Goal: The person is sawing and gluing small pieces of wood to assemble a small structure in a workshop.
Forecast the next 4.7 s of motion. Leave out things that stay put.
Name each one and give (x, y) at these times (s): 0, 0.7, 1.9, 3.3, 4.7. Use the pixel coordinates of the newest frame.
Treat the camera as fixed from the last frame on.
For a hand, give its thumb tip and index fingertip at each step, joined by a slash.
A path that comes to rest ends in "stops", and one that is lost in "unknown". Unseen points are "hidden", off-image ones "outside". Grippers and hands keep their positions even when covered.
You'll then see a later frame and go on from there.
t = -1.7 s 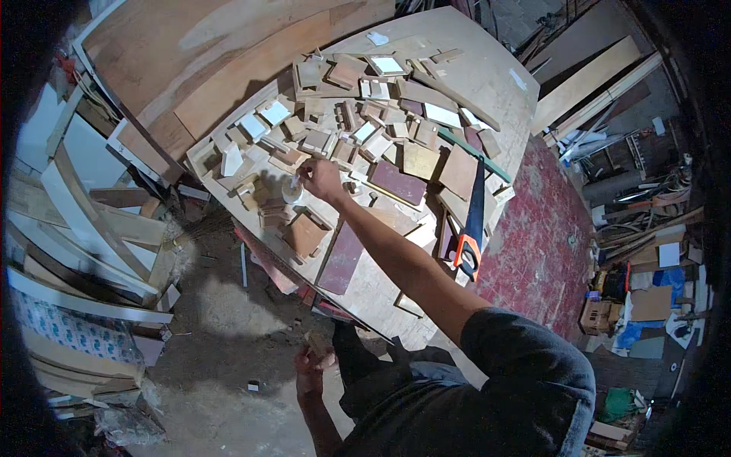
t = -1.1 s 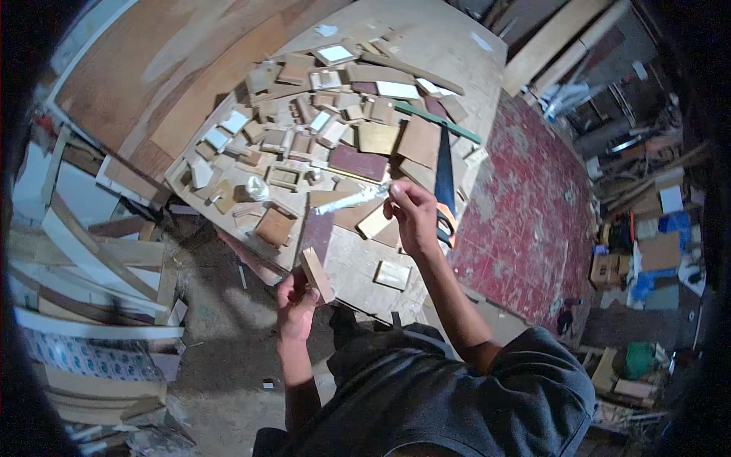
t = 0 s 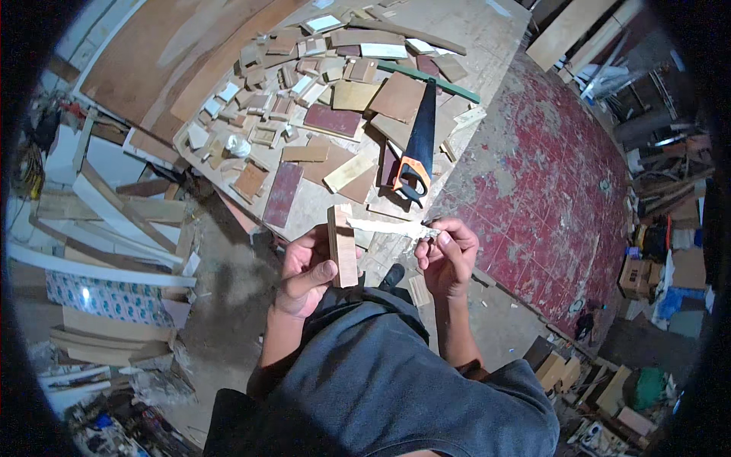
small rectangular wooden block: (343, 246) (304, 222) (322, 232) (323, 232) (210, 215)
white glue-coated brush: (391, 227) (350, 221) (385, 244) (362, 226) (240, 216)
left hand: (332, 266)/(342, 228) (287, 236)/(315, 205) (304, 245)/(331, 233) (302, 236)/(329, 223) (193, 224)/(214, 206)
right hand: (443, 232)/(433, 225) (397, 238)/(394, 220) (429, 241)/(421, 240) (399, 248)/(397, 246) (268, 225)/(258, 222)

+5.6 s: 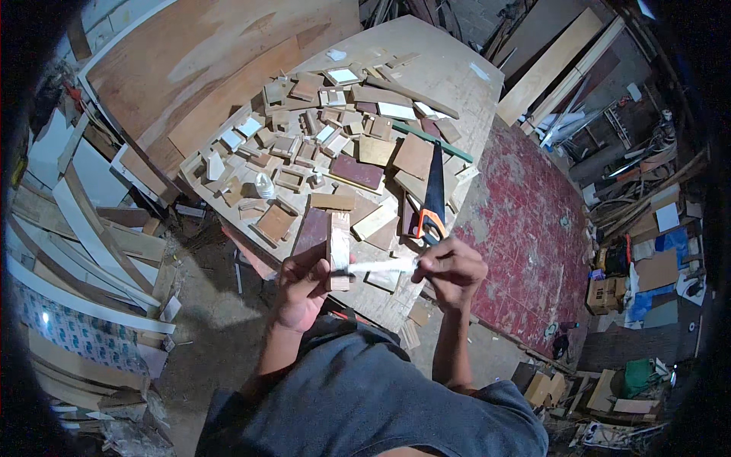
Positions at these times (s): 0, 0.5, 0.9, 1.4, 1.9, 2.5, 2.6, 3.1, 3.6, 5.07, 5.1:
small rectangular wooden block: (339, 250) (353, 251) (355, 250) (353, 250) (356, 259) (370, 283) (371, 283) (379, 290) stops
white glue-coated brush: (383, 266) (393, 275) (393, 273) (397, 274) (402, 279) (406, 262) (405, 279) (416, 262) (410, 256) (421, 268) (422, 269)
left hand: (320, 265)/(338, 244) (337, 264)/(351, 241) (339, 265)/(355, 240) (344, 266)/(352, 240) (347, 281)/(358, 250) (355, 295)/(369, 271) (355, 293)/(370, 270) (365, 300)/(378, 278) (362, 300)/(378, 278) (372, 304)/(384, 282) (373, 304)/(385, 282)
right hand: (420, 263)/(422, 264) (427, 271)/(430, 267) (427, 272)/(430, 267) (432, 270)/(435, 266) (436, 275)/(441, 270) (439, 270)/(444, 265) (440, 276)/(444, 272) (447, 268)/(454, 263) (440, 263)/(447, 258) (456, 264)/(452, 261) (457, 264)/(453, 261)

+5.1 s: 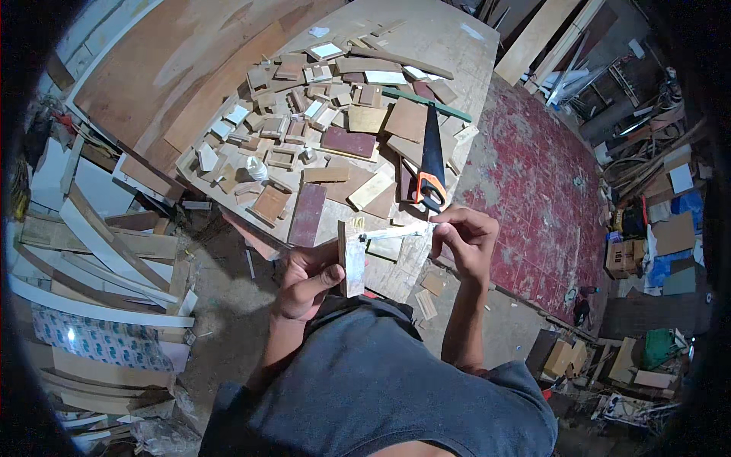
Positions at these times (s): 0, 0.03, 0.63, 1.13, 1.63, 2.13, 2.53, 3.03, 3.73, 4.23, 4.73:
small rectangular wooden block: (352, 258) (352, 259) (350, 257) (351, 258) (350, 259) (335, 249) (321, 237) (309, 224) (312, 223) (323, 223) (340, 222)
white glue-coated brush: (400, 231) (400, 231) (391, 228) (386, 228) (387, 242) (379, 241) (359, 240) (352, 231) (348, 209) (356, 218) (372, 233)
left hand: (341, 272)/(357, 248) (341, 272)/(358, 247) (338, 269)/(353, 241) (337, 270)/(353, 243) (331, 268)/(353, 247) (317, 255)/(335, 239) (302, 243)/(319, 230) (291, 230)/(310, 216) (297, 230)/(317, 212) (307, 228)/(324, 215) (326, 226)/(342, 216)
right hand: (438, 223)/(433, 220) (440, 224)/(435, 221) (433, 227)/(430, 223) (430, 225)/(427, 221) (431, 233)/(429, 229) (417, 232)/(415, 231) (397, 231)/(395, 226) (388, 221)/(385, 218) (386, 207)/(384, 204) (394, 217)/(393, 212) (408, 234)/(406, 230)

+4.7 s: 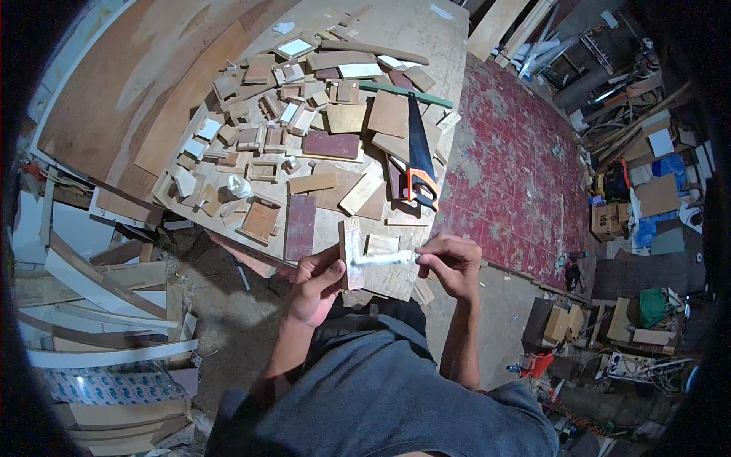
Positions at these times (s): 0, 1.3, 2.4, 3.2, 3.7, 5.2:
small rectangular wooden block: (352, 254) (230, 292) (220, 277) (216, 240) (235, 253) (270, 296)
white glue-coated brush: (385, 258) (248, 178) (252, 174) (248, 209) (270, 228) (300, 262)
left hand: (340, 262)/(352, 246) (230, 301)/(231, 293) (215, 287)/(219, 277) (205, 250)/(212, 230) (220, 266)/(233, 242) (259, 313)/(270, 281)
right hand: (421, 256)/(419, 252) (255, 176)/(259, 175) (259, 165)/(262, 168) (276, 201)/(274, 198) (308, 230)/(304, 222) (347, 257)/(346, 250)

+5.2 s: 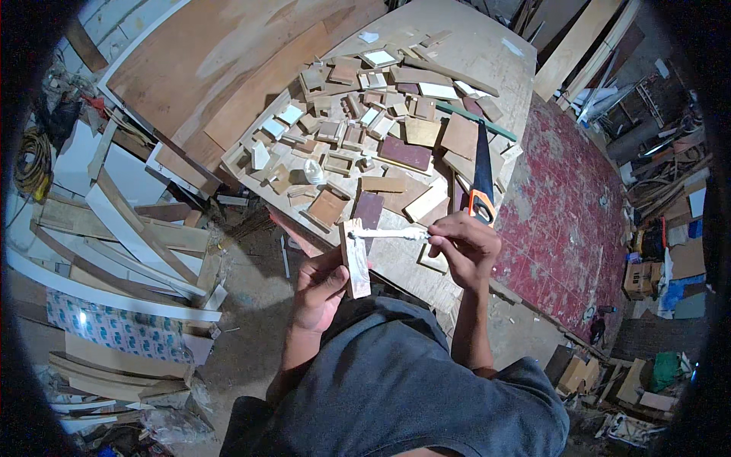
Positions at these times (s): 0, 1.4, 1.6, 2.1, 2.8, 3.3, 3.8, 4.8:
small rectangular wooden block: (355, 258) (346, 247) (344, 243) (339, 232) (344, 235) (341, 231) (343, 227) (336, 226)
white glue-coated brush: (391, 233) (380, 244) (386, 265) (382, 258) (378, 231) (378, 230) (381, 228) (371, 229)
left hand: (342, 271)/(357, 246) (332, 257)/(346, 241) (329, 252)/(341, 233) (327, 243)/(340, 222) (323, 244)/(342, 219) (324, 238)/(341, 218) stops
right hand: (433, 236)/(435, 228) (418, 234)/(414, 233) (421, 245)/(417, 244) (418, 241)/(414, 240) (424, 220)/(421, 217) (421, 225)/(419, 219) (422, 222)/(420, 218) (409, 216)/(406, 212)

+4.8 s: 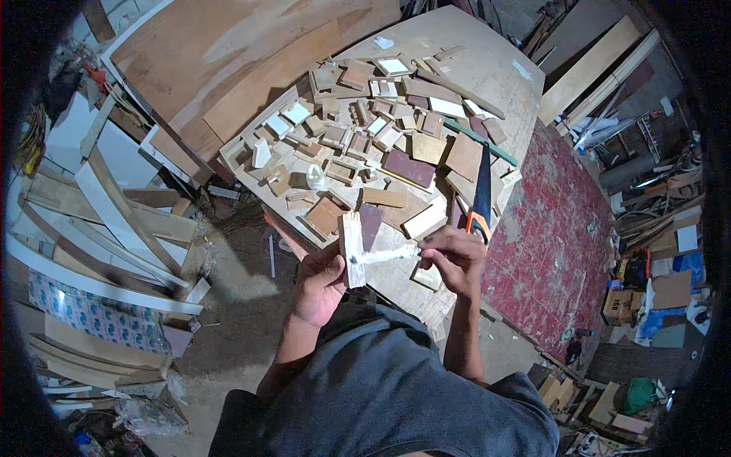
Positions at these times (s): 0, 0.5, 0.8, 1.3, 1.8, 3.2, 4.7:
small rectangular wooden block: (352, 249) (350, 250) (351, 250) (355, 246) (354, 240) (329, 227) (279, 262)
white glue-coated brush: (386, 255) (385, 233) (385, 218) (385, 217) (389, 232) (371, 250) (320, 174)
left hand: (336, 258)/(352, 237) (333, 255)/(351, 239) (334, 254)/(353, 240) (339, 253)/(357, 233) (335, 244)/(353, 229) (310, 236)/(330, 219) (269, 268)/(279, 261)
right hand: (424, 246)/(422, 241) (422, 232)/(420, 228) (425, 217)/(425, 213) (422, 217)/(419, 213) (427, 227)/(425, 223) (407, 240)/(405, 234) (325, 174)/(330, 176)

